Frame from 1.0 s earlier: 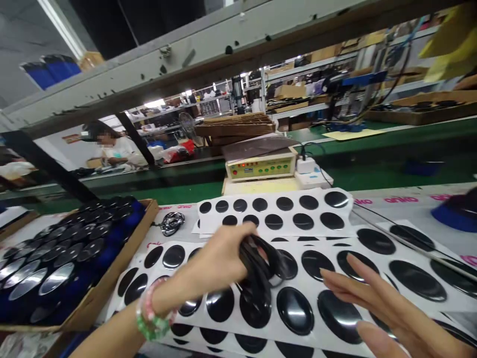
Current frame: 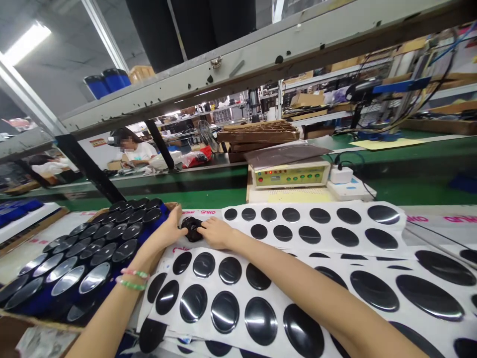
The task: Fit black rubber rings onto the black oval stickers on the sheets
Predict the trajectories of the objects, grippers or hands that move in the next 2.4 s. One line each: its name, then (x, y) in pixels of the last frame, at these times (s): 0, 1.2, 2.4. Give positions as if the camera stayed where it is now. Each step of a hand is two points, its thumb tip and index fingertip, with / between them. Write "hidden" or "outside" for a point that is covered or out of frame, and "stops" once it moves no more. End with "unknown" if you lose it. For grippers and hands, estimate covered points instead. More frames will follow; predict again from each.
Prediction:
thick bunch of black rubber rings: (192, 230) (202, 231) (202, 231)
left hand: (189, 226)/(187, 206) (459, 328)/(445, 315) (470, 314)/(457, 313)
right hand: (200, 241)/(200, 233) outside/(471, 339) outside/(471, 346)

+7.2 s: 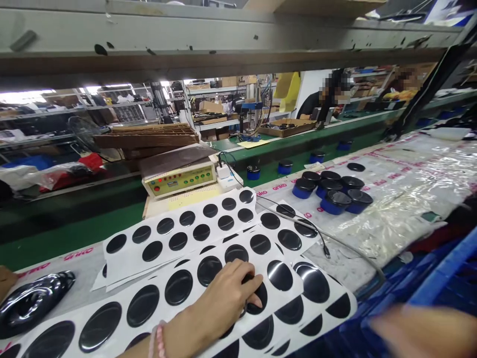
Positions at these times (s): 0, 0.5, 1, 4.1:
bunch of thin black rubber rings: hidden (221, 301) (239, 256) (160, 307)
left hand: (246, 288)/(265, 282) (230, 278)/(220, 290) (238, 249)/(249, 247) (166, 279)/(159, 225)

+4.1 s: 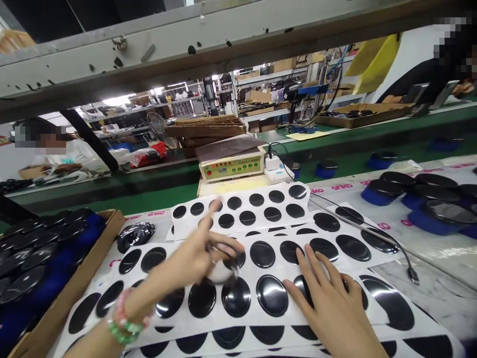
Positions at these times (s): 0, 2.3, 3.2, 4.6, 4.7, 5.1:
bunch of thin black rubber rings: (224, 266) hidden (259, 268) (244, 268) (235, 262) (232, 308)
blue container with black top: hidden (339, 168) (417, 225) stops
right hand: (289, 281)/(298, 251) (340, 167)/(349, 162) (284, 267)/(283, 245) (284, 268)/(282, 247) (285, 268)/(283, 247) (272, 269)/(268, 248)

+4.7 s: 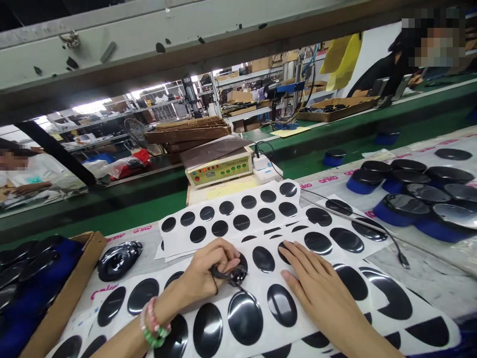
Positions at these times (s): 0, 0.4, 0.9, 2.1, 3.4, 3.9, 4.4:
bunch of thin black rubber rings: (233, 276) (233, 328) (234, 333) (234, 276) (179, 290) (196, 311) (208, 304)
white sheet of black oval stickers: (220, 293) (211, 303) stops
left hand: (233, 264)/(222, 274) (231, 307)/(258, 288) (237, 324)/(249, 320) (230, 267)/(243, 264) (187, 271)/(183, 255) (212, 318)/(209, 286) (223, 322)/(211, 255)
right hand: (284, 271)/(279, 248) (271, 276)/(265, 253) (263, 284)/(259, 259) (270, 288)/(265, 259) (239, 310)/(249, 251) (217, 323)/(212, 305) (228, 325)/(218, 296)

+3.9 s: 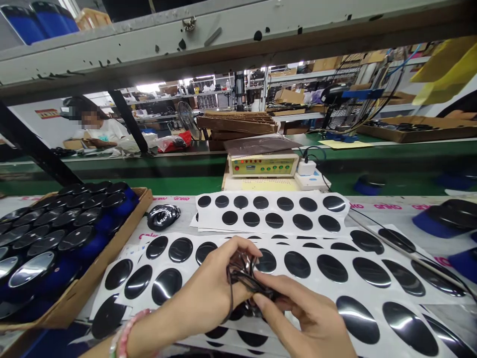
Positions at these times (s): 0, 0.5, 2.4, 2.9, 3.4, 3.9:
bunch of thin black rubber rings: (246, 274) (261, 272) (273, 309) (163, 214) stops
white sheet of black oval stickers: (246, 280) (246, 280) (246, 280) (246, 280) (246, 280) (256, 276)
left hand: (256, 287)/(256, 260) (266, 294)/(272, 234) (261, 305)/(272, 298) (163, 207)/(156, 215) (148, 199)/(145, 198) (259, 304)/(269, 286)
right hand: (264, 292)/(257, 277) (278, 296)/(265, 271) unknown

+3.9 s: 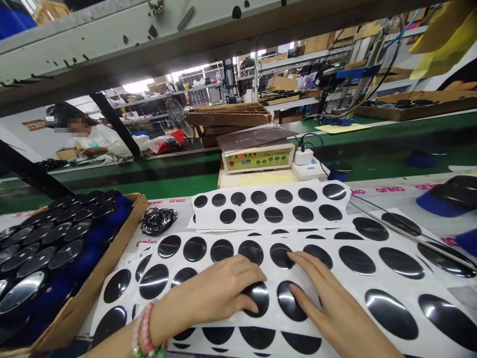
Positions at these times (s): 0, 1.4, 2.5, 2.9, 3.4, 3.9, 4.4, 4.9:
small bunch of black rubber rings: hidden (266, 257) (254, 274) (256, 271) (258, 271) (257, 275) (176, 286) (229, 268)
white sheet of black oval stickers: (257, 276) (259, 294) stops
left hand: (262, 305)/(271, 286) (262, 257)/(279, 250) (255, 270)/(267, 260) (260, 264)/(266, 262) (261, 271)/(271, 259) (257, 269)/(266, 272) (200, 251)/(183, 263) (228, 263)/(242, 257)
right hand: (293, 282)/(286, 253) (285, 283)/(278, 260) (282, 282)/(277, 261) (280, 282)/(276, 261) (280, 281)/(276, 261) (281, 283)/(276, 264) (281, 281)/(278, 258) (241, 288)/(240, 263)

